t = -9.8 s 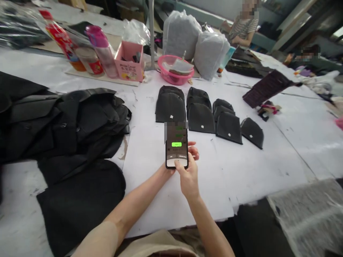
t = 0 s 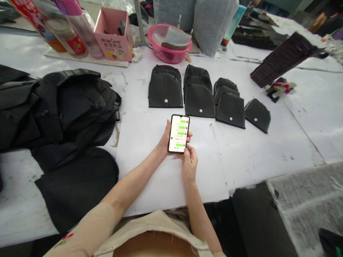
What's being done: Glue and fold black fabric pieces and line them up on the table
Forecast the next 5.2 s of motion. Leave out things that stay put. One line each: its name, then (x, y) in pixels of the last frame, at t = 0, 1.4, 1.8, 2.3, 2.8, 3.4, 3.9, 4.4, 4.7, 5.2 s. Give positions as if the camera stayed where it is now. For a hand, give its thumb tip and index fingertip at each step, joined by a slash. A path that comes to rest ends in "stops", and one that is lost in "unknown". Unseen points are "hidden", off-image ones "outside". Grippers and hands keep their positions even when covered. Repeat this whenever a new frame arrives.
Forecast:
right hand: (186, 148)/(183, 146) (189, 147)/(184, 148) (188, 147)/(184, 148) (189, 148)/(186, 147) (182, 157)/(180, 149) (183, 155)/(184, 147) stops

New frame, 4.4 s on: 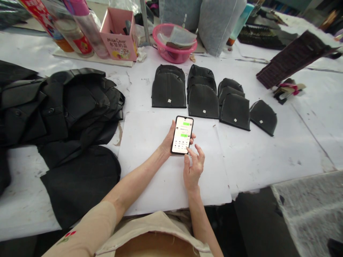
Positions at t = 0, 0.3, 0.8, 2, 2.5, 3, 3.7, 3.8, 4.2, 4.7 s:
right hand: (187, 155)/(187, 149) (188, 155)/(187, 149) (188, 156)/(187, 149) (180, 152)/(180, 144) (178, 157)/(176, 150) (183, 156)/(182, 149) (186, 156)/(187, 148) stops

